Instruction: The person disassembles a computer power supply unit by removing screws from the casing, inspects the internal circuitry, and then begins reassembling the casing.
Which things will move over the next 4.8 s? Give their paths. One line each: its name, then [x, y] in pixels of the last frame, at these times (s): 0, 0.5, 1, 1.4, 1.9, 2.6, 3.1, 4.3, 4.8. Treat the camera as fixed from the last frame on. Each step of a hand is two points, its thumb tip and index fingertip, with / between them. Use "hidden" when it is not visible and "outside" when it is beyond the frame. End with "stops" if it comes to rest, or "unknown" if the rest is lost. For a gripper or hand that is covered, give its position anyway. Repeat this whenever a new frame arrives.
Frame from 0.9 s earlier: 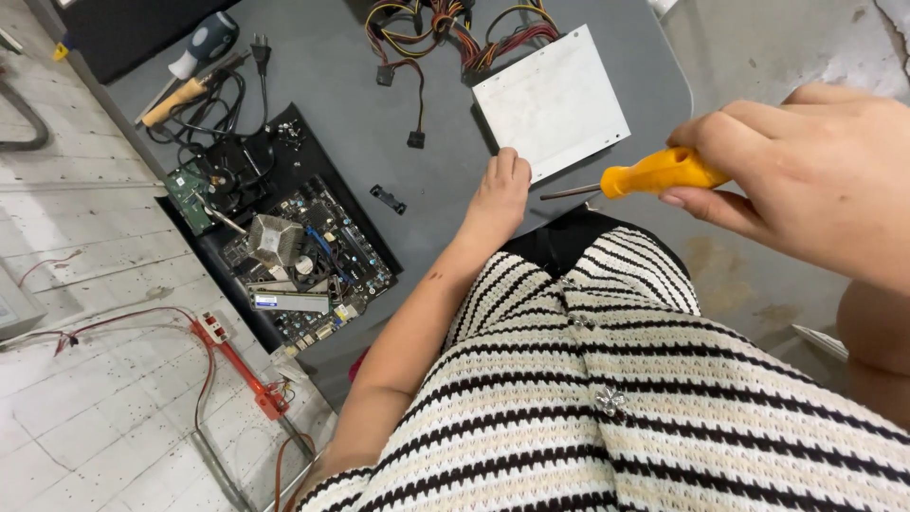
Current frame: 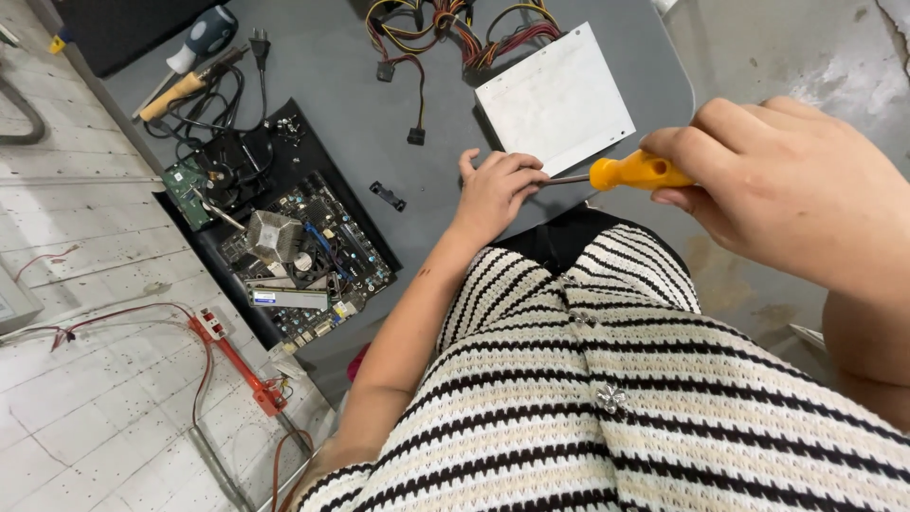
yellow-handled screwdriver: [626, 172] [621, 170] [591, 187] [606, 213] [571, 191] [582, 161] [558, 200] [575, 203] [589, 206]
left hand: [535, 187]/[546, 183] [527, 178]/[545, 179] [509, 172]/[541, 171] [532, 193]/[567, 153] [577, 205]/[558, 183] [585, 203]/[589, 148] [586, 227]/[591, 183] [561, 202]/[584, 174] [534, 184]/[556, 188]
right hand: [661, 195]/[664, 143] [661, 188]/[665, 137] [593, 222]/[602, 173] [661, 233]/[643, 253] [581, 213]/[583, 162] [544, 136]/[630, 170] [563, 192]/[584, 168] [647, 195]/[617, 194] [688, 246]/[587, 229]

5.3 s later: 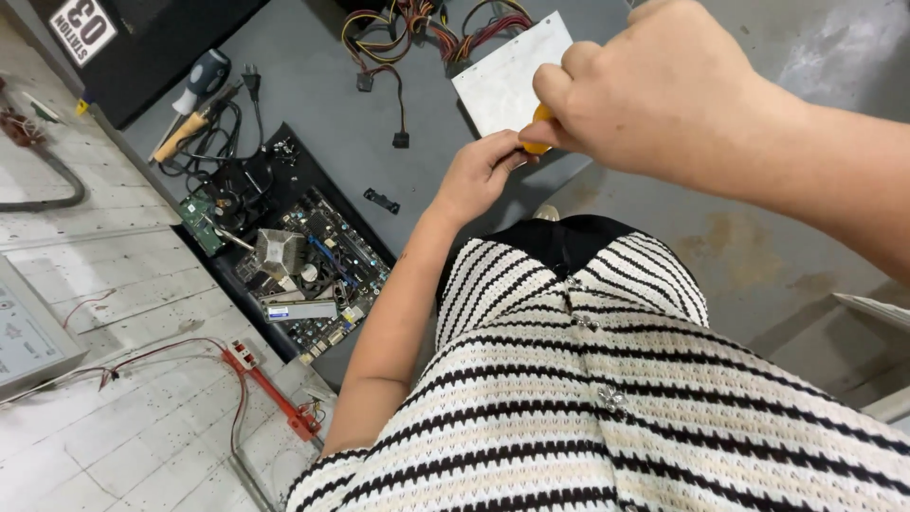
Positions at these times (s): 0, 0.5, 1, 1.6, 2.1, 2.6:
yellow-handled screwdriver: [537, 135] [535, 134] [533, 133] [572, 160] [591, 150] [567, 163]
left hand: [522, 156]/[538, 154] [510, 178]/[507, 117] [521, 168]/[508, 114] [529, 171]/[511, 116] [531, 179]/[512, 124] [530, 182]/[519, 128]
right hand: [532, 128]/[601, 102] [582, 138]/[537, 145] [605, 136]/[550, 100] [619, 176]/[584, 147] [609, 142]/[621, 134] [611, 152]/[573, 140]

